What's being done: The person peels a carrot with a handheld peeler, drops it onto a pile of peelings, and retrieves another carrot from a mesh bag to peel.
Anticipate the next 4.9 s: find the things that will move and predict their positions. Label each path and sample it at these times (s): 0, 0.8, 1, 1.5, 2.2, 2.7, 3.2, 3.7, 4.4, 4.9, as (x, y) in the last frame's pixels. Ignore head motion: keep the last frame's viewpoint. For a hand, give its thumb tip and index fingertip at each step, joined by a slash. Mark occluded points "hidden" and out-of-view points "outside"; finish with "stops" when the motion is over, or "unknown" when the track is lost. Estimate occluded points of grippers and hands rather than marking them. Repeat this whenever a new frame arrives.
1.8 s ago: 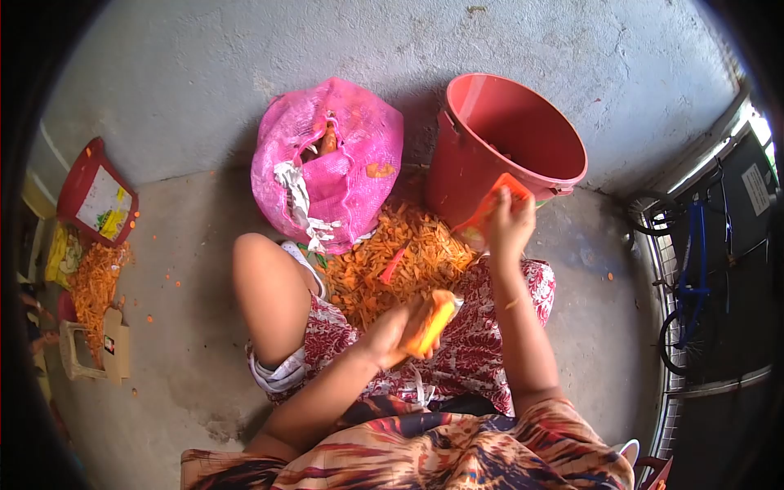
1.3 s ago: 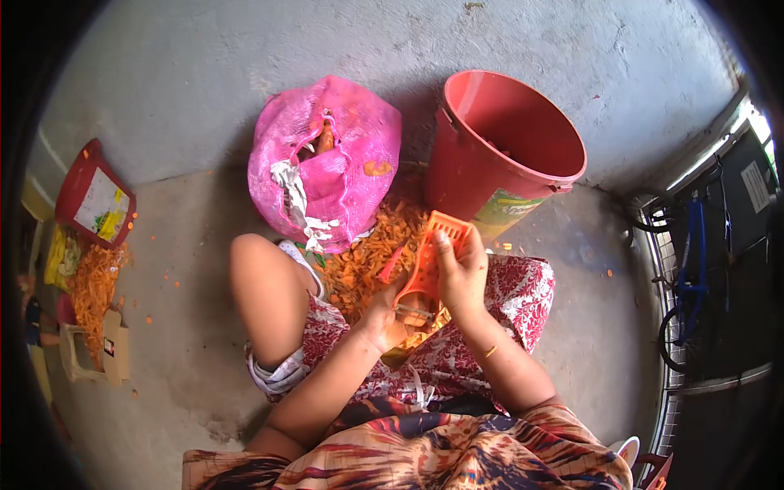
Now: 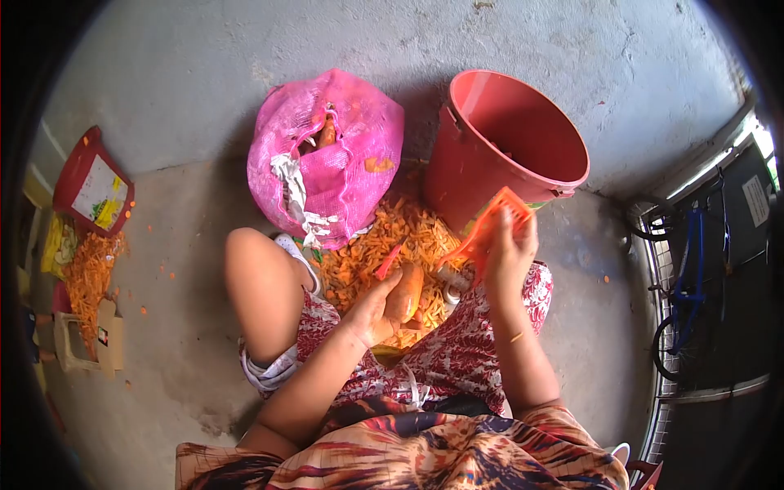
orange handheld peeler: (488, 233) (471, 236) (437, 267) (483, 226) (459, 250) (486, 241) (492, 239) (428, 281) (436, 266) (472, 231)
short thick carrot: (405, 294) (417, 306) (415, 306) (418, 321) (409, 312) (412, 315) (416, 318) (411, 312) (405, 304) (417, 319)
left hand: (394, 268)/(417, 276) (413, 277)/(433, 281) (403, 270)/(426, 276) (411, 291)/(432, 309) (403, 277)/(426, 289) (407, 282)/(429, 299) (408, 280)/(434, 300) (405, 272)/(428, 273) (399, 268)/(422, 273) (413, 286)/(436, 300)
right hand: (503, 210)/(502, 207) (487, 207)/(484, 208) (447, 236)/(445, 231) (498, 202)/(496, 200) (471, 225)/(469, 218) (505, 217)/(500, 213) (508, 216)/(506, 212) (436, 254)/(436, 248) (444, 238)/(440, 235) (485, 208)/(483, 211)

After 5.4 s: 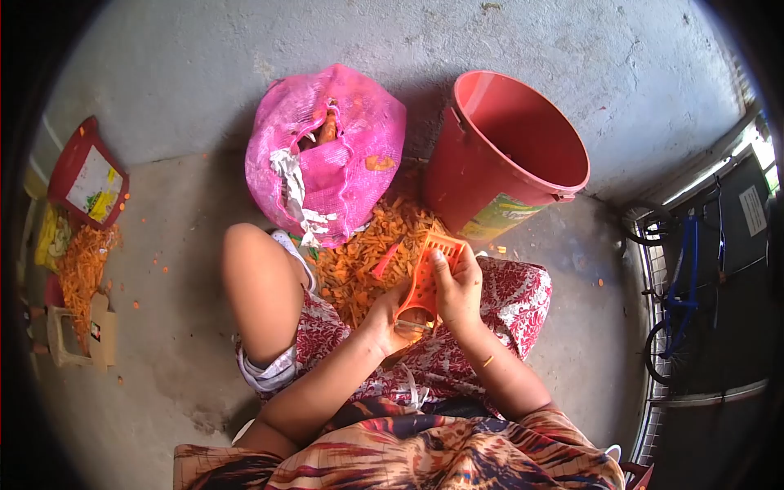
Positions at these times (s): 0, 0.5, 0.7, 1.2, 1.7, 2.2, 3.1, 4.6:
orange handheld peeler: (429, 279) (476, 237) (437, 268) (472, 240) (466, 233) (432, 271) (459, 260) (444, 252)
short thick carrot: (412, 318) (411, 310) (407, 309) (412, 307) (413, 309) (411, 311) (402, 286) (405, 292)
left hand: (410, 277)/(428, 278) (402, 284)/(422, 288) (402, 271)/(426, 277) (402, 279)/(422, 282) (406, 281)/(428, 287) (407, 274)/(429, 279) (413, 303)/(412, 275) (405, 300)/(401, 280)
right hand: (436, 250)/(434, 245) (488, 214)/(487, 213) (449, 240)/(445, 234) (485, 216)/(484, 218) (478, 211)/(478, 208) (442, 243)/(443, 236) (471, 237)/(468, 235) (457, 230)/(452, 228)

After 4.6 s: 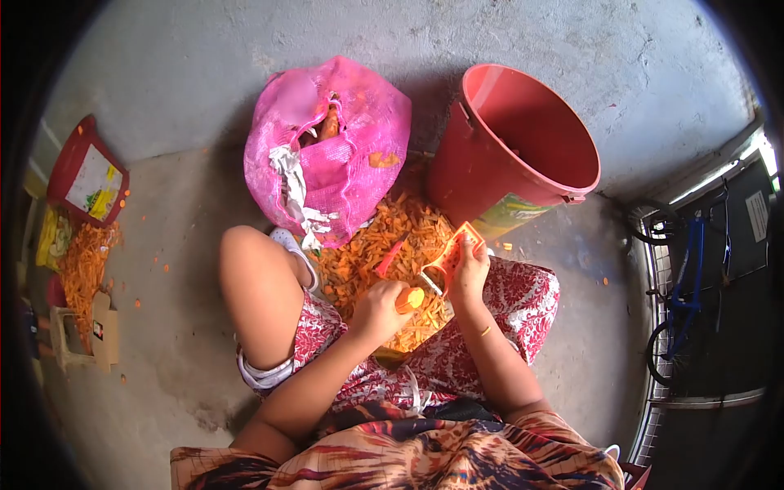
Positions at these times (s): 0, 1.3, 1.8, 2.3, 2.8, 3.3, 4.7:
orange handheld peeler: (451, 257) (434, 278) (432, 266) (416, 262) (424, 240) (417, 251) (458, 240)
short thick carrot: (409, 299) (391, 279) (399, 292) (406, 298) (420, 337) (406, 303) (422, 327)
left hand: (409, 307)/(405, 287) (398, 290)/(388, 268) (414, 309)/(400, 281) (420, 312)/(413, 289) (422, 344)/(425, 319) (422, 316)/(413, 287) (431, 347)/(430, 328)
right hand: (464, 235)/(459, 233) (439, 254)/(422, 253) (445, 242)/(433, 245) (429, 228)/(426, 233) (435, 216)/(426, 222) (422, 218)/(416, 227) (472, 215)/(465, 221)

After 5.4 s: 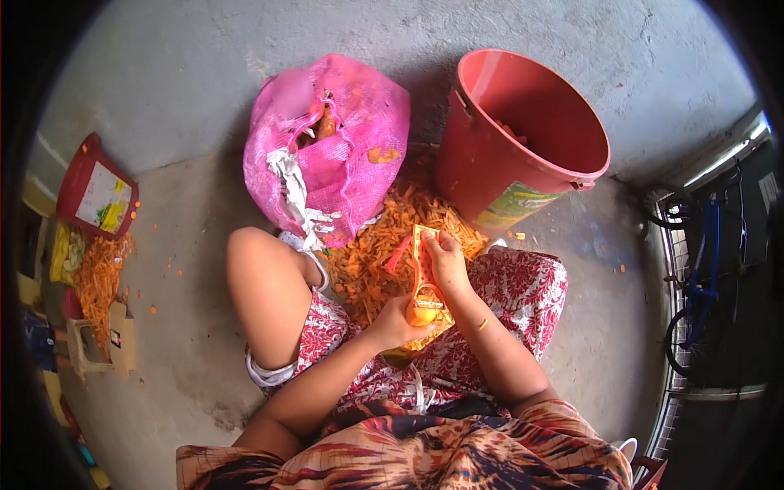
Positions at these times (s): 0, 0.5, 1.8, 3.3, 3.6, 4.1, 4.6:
orange handheld peeler: (425, 269) (424, 272) (512, 227) (473, 217) (465, 217) (467, 221) (464, 215)
short thick carrot: (420, 312) (419, 309) (412, 326) hidden hidden hidden hidden
long tapered carrot: (326, 124) (326, 124) (326, 124) (295, 135) stops
left hand: (434, 328)/(432, 311) (430, 326)/(432, 305) (403, 333)/(409, 317) (292, 147)/(282, 136) (293, 153)/(276, 140) (294, 144)/(279, 132) (292, 143)/(273, 132)
right hand: (427, 230)/(422, 239) (423, 235)/(418, 245) (523, 197)/(514, 198) (479, 187)/(474, 190) (469, 190)/(466, 194) (471, 195)/(467, 199) (467, 191)/(462, 195)

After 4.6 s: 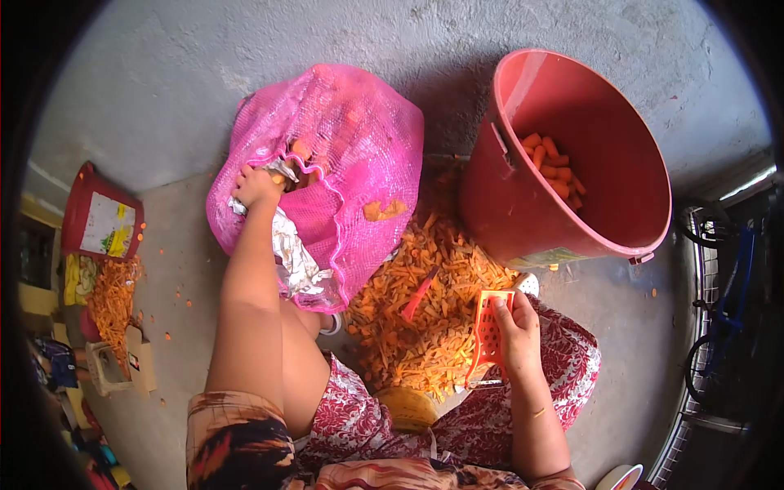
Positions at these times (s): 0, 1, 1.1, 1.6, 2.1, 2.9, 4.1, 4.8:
orange handheld peeler: (490, 332) (486, 330) (483, 330) (487, 367) (474, 434) (434, 480) (444, 461) (421, 481)
long tapered carrot: (277, 175) (260, 176) (254, 183) outside (420, 488) outside outside outside
left hand: (281, 186)/(257, 174) (260, 168)/(253, 180) (244, 171)/(266, 180) (365, 436)/(410, 365) (420, 407)/(450, 408) (415, 430)/(449, 433) (399, 449)/(427, 466) (412, 446)/(443, 450)
right hand: (498, 299)/(491, 300) (493, 296)/(490, 303) (491, 296)/(487, 303) (504, 333)/(494, 328) (514, 415)/(511, 398) (462, 470)/(464, 455) (445, 461)/(470, 446) (421, 481)/(440, 469)

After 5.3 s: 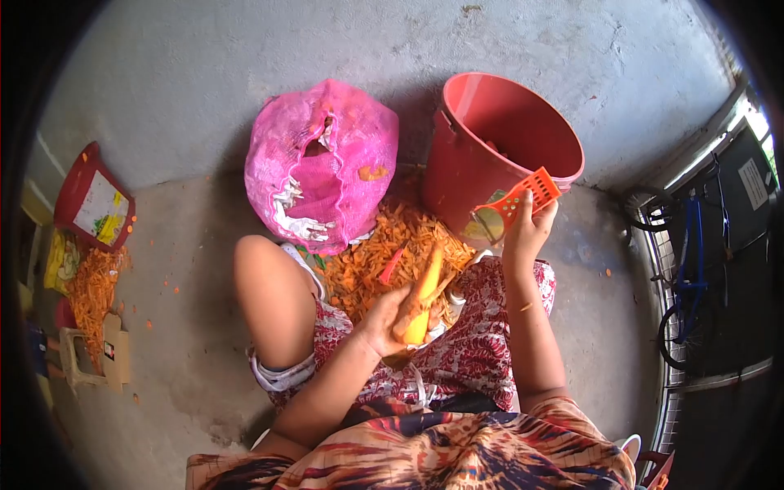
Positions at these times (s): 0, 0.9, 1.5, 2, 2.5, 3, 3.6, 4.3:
orange handheld peeler: (514, 203) (430, 270) (535, 201) (462, 239) (432, 270) (500, 208) (440, 271) (444, 274)
long tapered carrot: (421, 298) (416, 304) (415, 306) (417, 282) (413, 300) (421, 299) (415, 288) (421, 302)
left hand: (411, 282)/(435, 292) (406, 273)/(432, 280) (407, 292)/(429, 309) (405, 272)/(428, 279) (408, 269)/(434, 273) (410, 282)/(435, 291) (407, 271)/(428, 275) (415, 281)/(432, 289)
right hand: (531, 191)/(536, 188) (432, 258)/(442, 246) (546, 191)/(549, 191) (471, 228)/(478, 220) (436, 260)/(443, 245) (512, 198)/(516, 196) (447, 258)/(455, 247) (451, 267)/(466, 242)

